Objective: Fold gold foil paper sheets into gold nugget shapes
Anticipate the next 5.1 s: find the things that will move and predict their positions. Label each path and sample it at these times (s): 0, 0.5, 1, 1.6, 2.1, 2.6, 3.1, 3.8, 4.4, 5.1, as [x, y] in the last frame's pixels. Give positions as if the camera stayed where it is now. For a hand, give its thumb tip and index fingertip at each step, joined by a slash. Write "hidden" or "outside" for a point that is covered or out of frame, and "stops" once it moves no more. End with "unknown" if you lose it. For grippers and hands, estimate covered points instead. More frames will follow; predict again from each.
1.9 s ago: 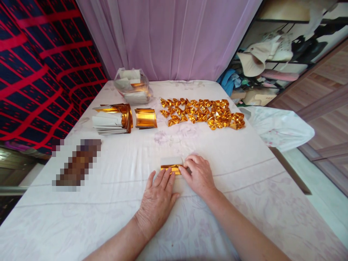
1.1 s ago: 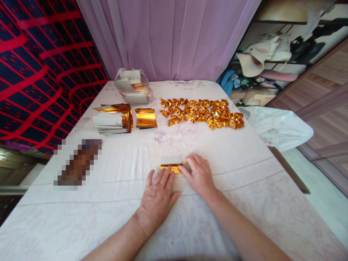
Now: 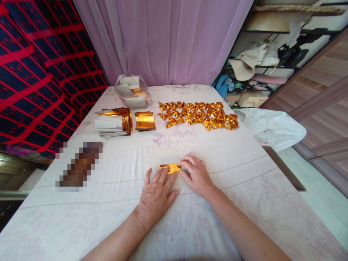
gold foil paper sheet: [171, 167] [171, 167] [170, 168] [163, 169] [168, 168] [168, 169] [170, 168] [169, 169] [170, 170] [172, 171]
left hand: [177, 188]/[176, 173] [172, 190]/[171, 174] [163, 190]/[166, 174] [163, 184]/[166, 172] [161, 184]/[165, 173] [154, 183]/[159, 175] [165, 184]/[169, 171] [166, 189]/[168, 173] [165, 189]/[168, 173] [167, 180]/[169, 177]
right hand: [182, 170]/[178, 166] [181, 170]/[177, 166] [182, 169]/[176, 165] [168, 182]/[162, 168] [174, 185]/[173, 166] [175, 186]/[173, 168] [175, 187]/[173, 168] [170, 190]/[168, 168] [181, 186]/[176, 170] [180, 177]/[174, 173]

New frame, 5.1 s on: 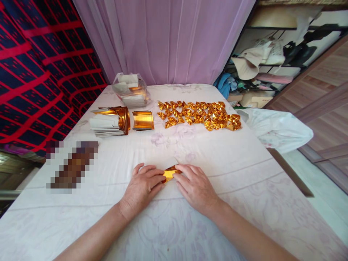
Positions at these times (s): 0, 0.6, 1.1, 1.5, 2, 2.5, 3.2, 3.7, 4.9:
left hand: [164, 183]/[167, 180] [162, 184]/[166, 178] [164, 180]/[165, 176] [162, 176]/[162, 178] [161, 175]/[160, 177] [161, 176]/[159, 178] [162, 176]/[160, 176] [162, 177]/[164, 177] [167, 175]/[163, 176]
right hand: [178, 180]/[172, 176] [169, 180]/[167, 179] [169, 177]/[168, 180] [171, 176]/[169, 179] [171, 173]/[173, 178] [171, 172]/[173, 178] [173, 173]/[174, 178] [172, 173]/[173, 177] [176, 176]/[174, 178]

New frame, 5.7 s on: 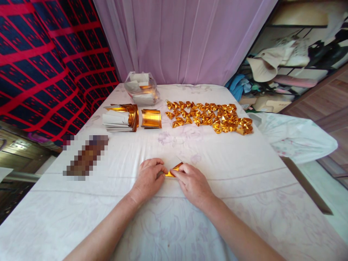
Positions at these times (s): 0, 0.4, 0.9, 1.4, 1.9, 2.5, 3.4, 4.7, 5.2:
left hand: [160, 175]/[167, 174] [169, 173]/[167, 173] [166, 173]/[168, 173] [165, 173]/[167, 174] [164, 173]/[167, 173] [172, 178]/[173, 176] [172, 174]/[170, 170] [169, 172]/[170, 171] [172, 173]/[170, 171]
right hand: [178, 176]/[171, 174] [178, 175]/[170, 172] [178, 177]/[170, 176] [179, 183]/[172, 179] [183, 183]/[175, 181] [183, 179]/[174, 173] [183, 175]/[178, 174] [177, 169]/[178, 173] [176, 169]/[177, 172]

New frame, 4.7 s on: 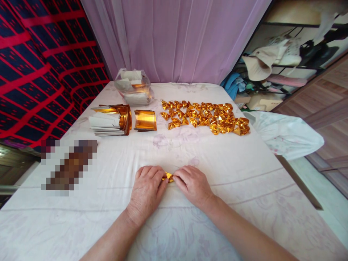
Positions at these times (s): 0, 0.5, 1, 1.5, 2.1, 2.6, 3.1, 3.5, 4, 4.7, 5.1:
right hand: [175, 175]/[175, 179] [174, 174]/[175, 178] [174, 174]/[176, 178] [174, 173]/[176, 178] [176, 178]/[176, 177] [183, 177]/[179, 181] [177, 177]/[175, 181] [174, 179]/[173, 180] [180, 176]/[174, 179] [179, 182]/[172, 179] [178, 185]/[172, 179]

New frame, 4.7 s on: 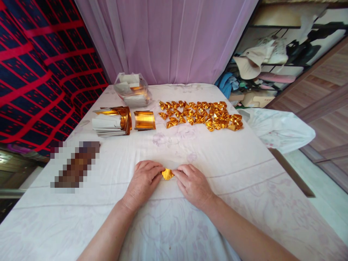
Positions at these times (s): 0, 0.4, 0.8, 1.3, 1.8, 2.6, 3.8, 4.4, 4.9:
left hand: [160, 174]/[166, 170] [164, 175]/[166, 172] [164, 174]/[165, 174] [163, 174]/[166, 175] [162, 172]/[163, 175] [163, 175]/[163, 179] [163, 173]/[159, 177] [162, 174]/[159, 176] [161, 173]/[166, 172]

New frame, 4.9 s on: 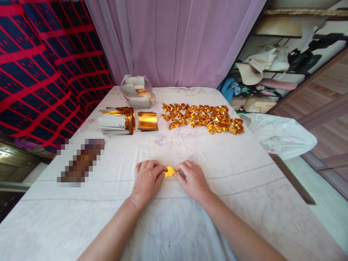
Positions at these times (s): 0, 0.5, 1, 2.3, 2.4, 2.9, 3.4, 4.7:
left hand: [162, 173]/[167, 171] [158, 172]/[165, 170] [172, 183]/[173, 169] [172, 184]/[172, 169] [172, 184]/[172, 169] [171, 183]/[173, 170] [170, 182]/[172, 170] [161, 177]/[163, 175]
right hand: [177, 173]/[176, 172] [182, 171]/[176, 171] [180, 170]/[175, 171] [180, 182]/[174, 176] [182, 185]/[176, 179] [184, 184]/[177, 179] [180, 184]/[173, 176] [181, 184]/[174, 177]

